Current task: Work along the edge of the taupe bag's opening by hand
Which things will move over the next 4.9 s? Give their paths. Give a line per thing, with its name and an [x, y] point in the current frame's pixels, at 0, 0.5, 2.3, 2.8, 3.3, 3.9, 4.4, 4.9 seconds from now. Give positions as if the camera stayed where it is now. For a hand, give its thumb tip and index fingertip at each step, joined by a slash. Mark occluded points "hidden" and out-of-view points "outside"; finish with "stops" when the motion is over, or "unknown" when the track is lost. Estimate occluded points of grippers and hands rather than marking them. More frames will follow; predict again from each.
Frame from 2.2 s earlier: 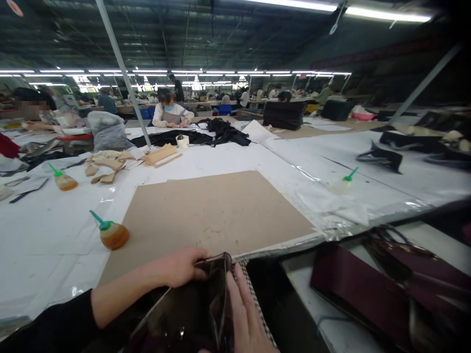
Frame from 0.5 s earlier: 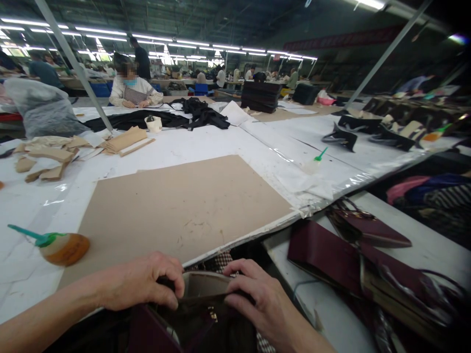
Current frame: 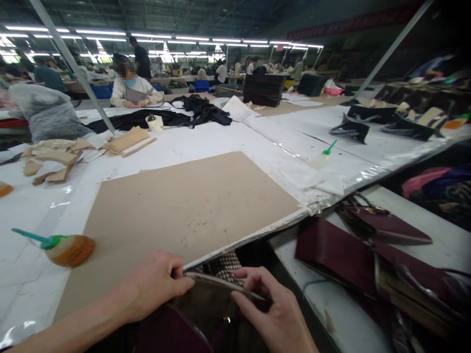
taupe bag with burgundy handles: [202, 317] [208, 318] [197, 311] [192, 316] [185, 322] [221, 350] [240, 345] [229, 339]
left hand: [188, 281]/[173, 288] [195, 275]/[174, 282] [201, 288]/[199, 283] unknown
right hand: [238, 292]/[246, 300] [237, 294]/[242, 287] [205, 290]/[199, 288] unknown

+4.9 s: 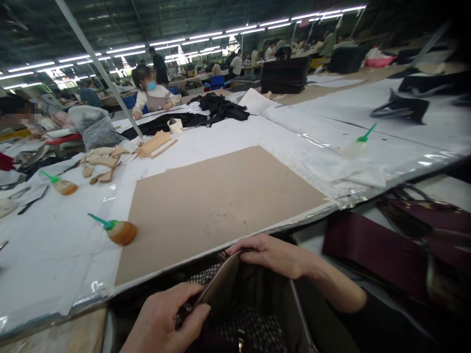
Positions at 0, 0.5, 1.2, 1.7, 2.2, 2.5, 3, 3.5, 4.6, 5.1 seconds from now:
taupe bag with burgundy handles: [250, 306] [240, 301] [244, 245] [235, 264] [223, 288] [222, 284] [203, 272] [197, 270] [201, 270] [205, 267]
left hand: [204, 305]/[208, 296] [200, 285]/[204, 285] [147, 189]/[134, 147] [122, 212]/[140, 213] [181, 313]/[186, 307] [191, 304]/[197, 297] [166, 276]/[172, 271] [163, 274]/[170, 268] [178, 264]/[181, 266] [180, 268]/[184, 277]
right hand: [243, 258]/[228, 256] [231, 262]/[227, 264] [278, 202]/[262, 205] unknown

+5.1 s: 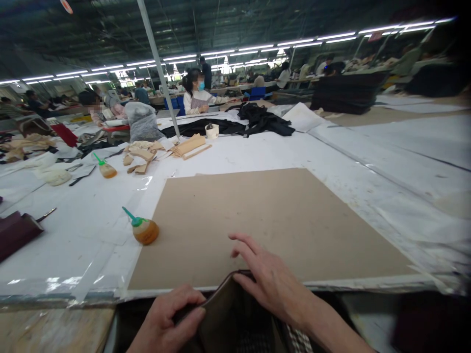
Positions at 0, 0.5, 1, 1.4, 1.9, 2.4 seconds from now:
taupe bag with burgundy handles: [235, 319] [239, 337] [238, 340] [241, 339] [244, 322] [237, 320]
left hand: [204, 308]/[205, 320] [197, 321]/[197, 300] [192, 321]/[185, 329] [197, 318]/[193, 316] [210, 298]/[209, 303] [224, 296]/[230, 297]
right hand: [241, 274]/[231, 262] [215, 297]/[222, 307] [219, 302]/[226, 309] [217, 305]/[222, 310] [252, 289]/[251, 284] [244, 293]/[249, 296]

